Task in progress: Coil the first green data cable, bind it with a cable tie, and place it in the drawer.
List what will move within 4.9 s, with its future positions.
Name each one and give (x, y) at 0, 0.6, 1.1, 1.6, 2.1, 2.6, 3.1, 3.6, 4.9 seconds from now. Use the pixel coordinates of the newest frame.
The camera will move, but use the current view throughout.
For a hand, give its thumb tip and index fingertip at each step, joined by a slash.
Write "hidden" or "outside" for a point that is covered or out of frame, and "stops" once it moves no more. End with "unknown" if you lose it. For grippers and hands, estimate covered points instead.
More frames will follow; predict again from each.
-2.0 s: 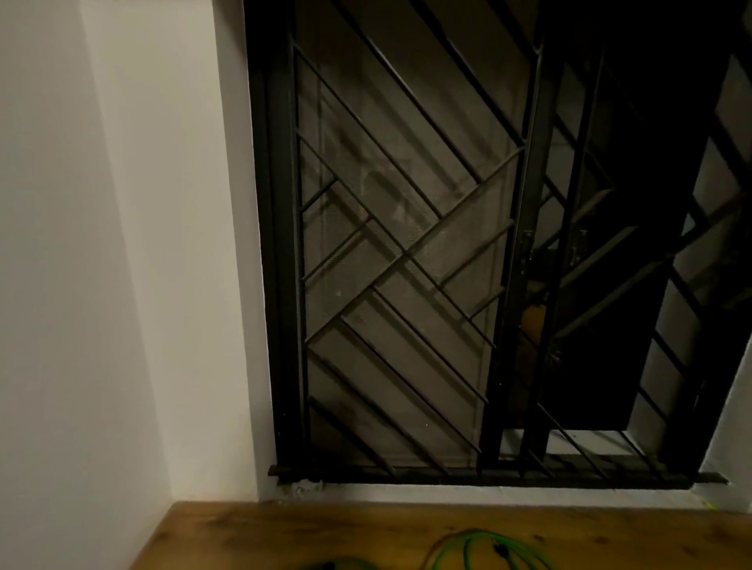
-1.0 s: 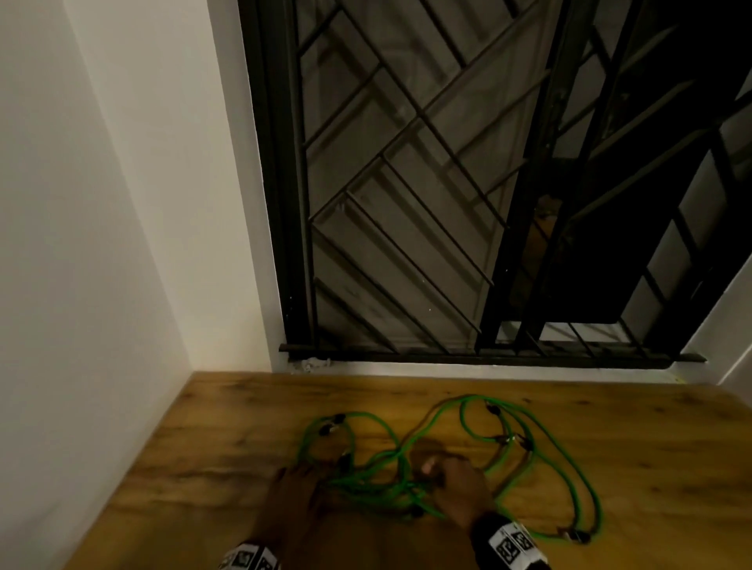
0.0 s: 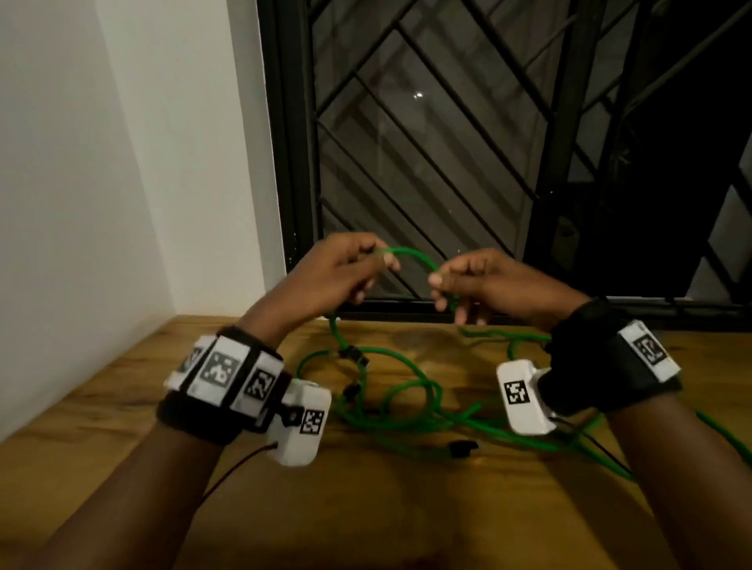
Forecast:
green data cable: (429, 266) (487, 244) (402, 261) (350, 374) (371, 362) (373, 359) (388, 350) (369, 306) (405, 316)
left hand: (386, 257)/(398, 268) (379, 311)/(411, 265) (332, 278)/(343, 272) (354, 293)/(354, 248) (382, 336)/(393, 303) (384, 346)/(395, 336) (377, 318)/(375, 354) (329, 287)/(336, 315) (393, 340)/(405, 367)
right hand: (427, 280)/(434, 296) (509, 274)/(487, 293) (445, 321)/(439, 322) (398, 371)/(386, 369) (401, 375)/(396, 357) (406, 351)/(440, 347) (447, 324)/(438, 310) (463, 308)/(449, 260) (459, 310)/(469, 314)

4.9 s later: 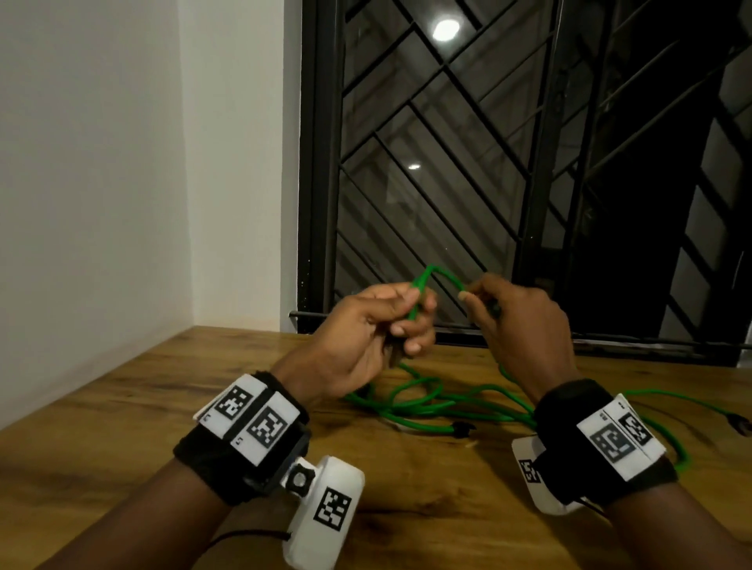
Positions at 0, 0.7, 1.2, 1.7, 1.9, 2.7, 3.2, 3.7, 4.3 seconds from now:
green data cable: (425, 282) (360, 290) (356, 257) (370, 269) (358, 260) (335, 235) (330, 233) (318, 231) (308, 229)
left hand: (417, 297)/(428, 311) (365, 263)/(371, 238) (381, 277)/(384, 239) (411, 312)/(405, 295) (394, 292)/(383, 282) (360, 247)/(353, 253) (354, 241)/(346, 250) (336, 229)/(335, 243) (321, 226)/(321, 248)
right hand: (462, 294)/(469, 301) (397, 351)/(385, 330) (405, 328)/(390, 316) (424, 315)/(425, 311) (509, 325)/(516, 325) (458, 280)/(445, 295) (512, 249)/(509, 282) (484, 255)/(484, 284) (466, 308)/(492, 347)

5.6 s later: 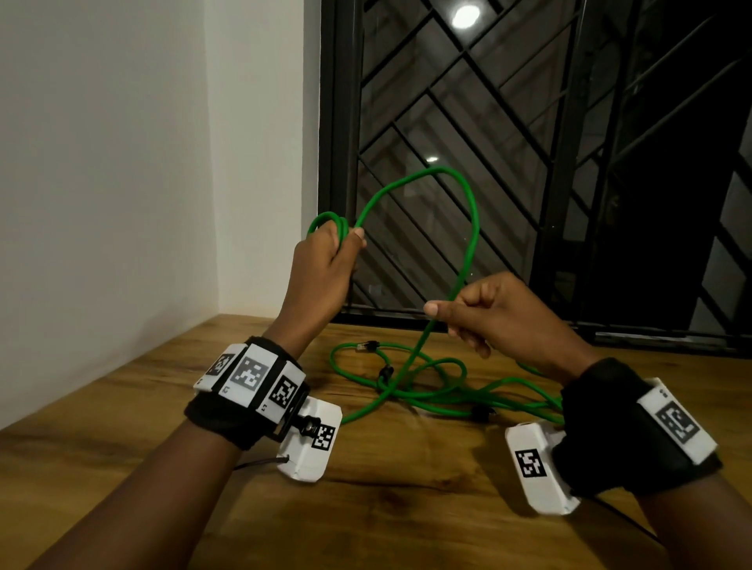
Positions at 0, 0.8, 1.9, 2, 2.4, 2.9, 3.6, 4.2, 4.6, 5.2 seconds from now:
green data cable: (345, 226) (381, 232) (381, 231) (370, 226) (347, 235) (319, 212) (359, 219) (300, 216) (384, 252) (415, 258)
left hand: (357, 226)/(356, 253) (376, 238)/(380, 261) (347, 196)/(363, 210) (334, 190)/(350, 201) (320, 188)/(332, 194) (349, 209)/(360, 197) (396, 266)/(387, 231) (346, 248)/(319, 229) (399, 270)/(386, 281) (406, 239)/(418, 260)
right hand: (429, 304)/(458, 339) (430, 259)/(413, 214) (401, 273)/(396, 264) (403, 274)/(391, 278) (383, 311)/(380, 302) (390, 299)/(384, 297) (411, 280)/(393, 280) (402, 276)/(408, 264) (484, 219)/(468, 216) (442, 246)/(432, 266)

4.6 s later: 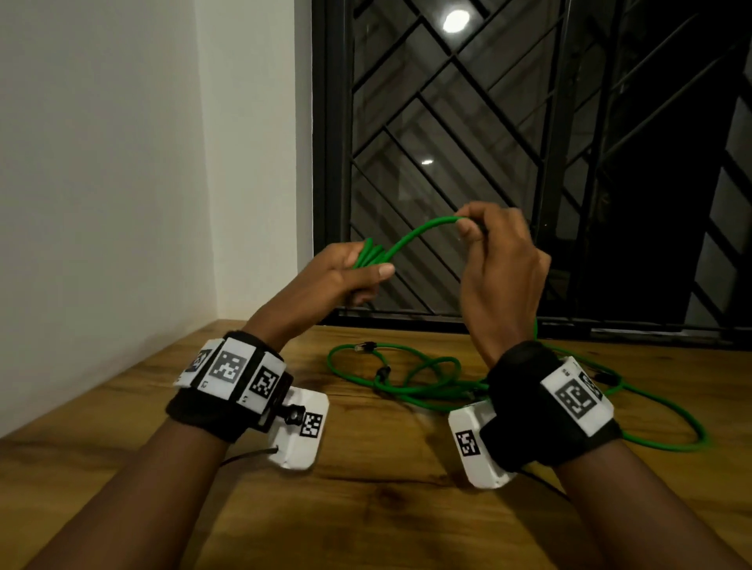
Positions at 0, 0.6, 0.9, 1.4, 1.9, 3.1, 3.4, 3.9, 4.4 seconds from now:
green data cable: (376, 253) (406, 258) (397, 258) (333, 235) (335, 218) (354, 231) (350, 239) (339, 239) (312, 237)
green data cable: (444, 395) (444, 395) (444, 395) (444, 395) (444, 395) (416, 332) (415, 345) (405, 326) (409, 323)
left hand: (391, 271)/(379, 281) (396, 239)/(408, 259) (377, 221)/(397, 244) (340, 214)/(348, 213) (365, 223)/(362, 219) (393, 272)/(372, 243) (387, 283)/(367, 253) (364, 294)/(345, 259) (344, 279)/(323, 255)
right hand: (472, 218)/(457, 216) (433, 245)/(423, 265) (415, 262)/(408, 289) (380, 323)/(377, 299) (370, 320)/(377, 313) (415, 284)/(425, 287) (413, 307)/(430, 298) (417, 291)/(439, 304) (431, 299)/(422, 300)

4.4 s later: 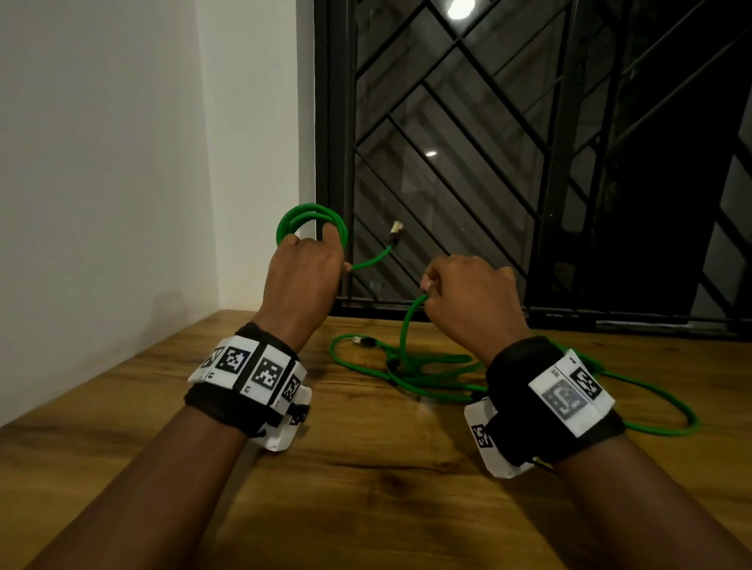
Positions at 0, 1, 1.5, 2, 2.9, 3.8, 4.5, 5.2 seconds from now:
green data cable: (315, 224) (339, 223) (375, 232) (396, 232) (397, 246) (391, 236) (411, 250) (408, 261)
green data cable: (412, 309) (443, 382) stops
left hand: (347, 267)/(326, 243) (384, 252)/(362, 243) (407, 257)/(403, 251) (409, 245)/(411, 254) (380, 220)/(398, 240) (364, 200)/(382, 219) (389, 214)/(414, 241) (395, 221)/(407, 246)
right hand: (435, 286)/(426, 288) (422, 257)/(412, 243) (429, 246)/(418, 212) (443, 229)/(434, 211) (434, 214)/(434, 235) (432, 224)/(400, 238) (428, 234)/(423, 233) (413, 245)/(415, 252)

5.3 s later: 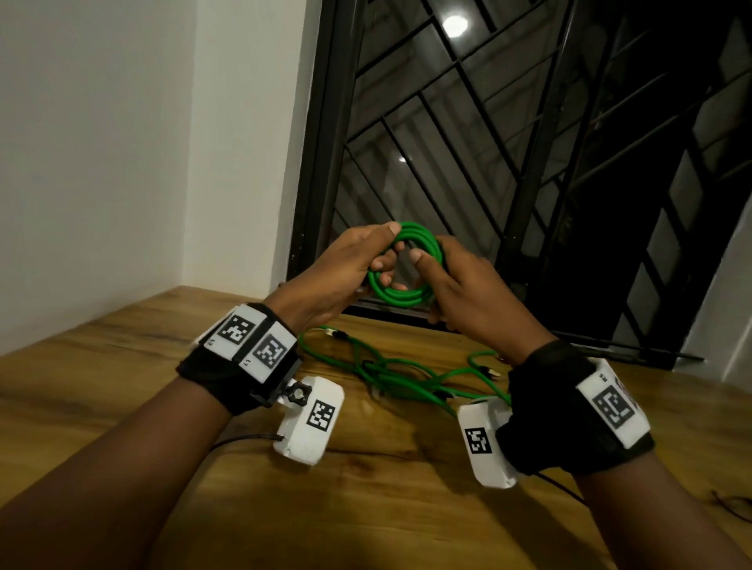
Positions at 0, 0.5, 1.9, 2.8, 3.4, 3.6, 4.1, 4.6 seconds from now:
green data cable: (405, 263) (472, 310) (511, 286) (443, 251) (443, 263) (462, 273) (469, 259) (479, 260)
thin black cable tie: hidden outside (606, 271) (486, 258) (466, 280) (467, 273) (470, 276) (480, 259)
left hand: (397, 222)/(407, 249) (478, 260)/(482, 292) (510, 256)/(500, 281) (435, 231)/(438, 246) (431, 238)/(433, 259) (460, 247)/(453, 272) (464, 248)/(466, 260) (470, 248)/(477, 254)
right hand: (412, 248)/(412, 256) (665, 351)/(647, 372) (595, 278)/(590, 271) (479, 258)/(488, 276) (458, 280)/(468, 287) (460, 276)/(469, 281) (460, 284)/(467, 286) (467, 274)/(475, 271)

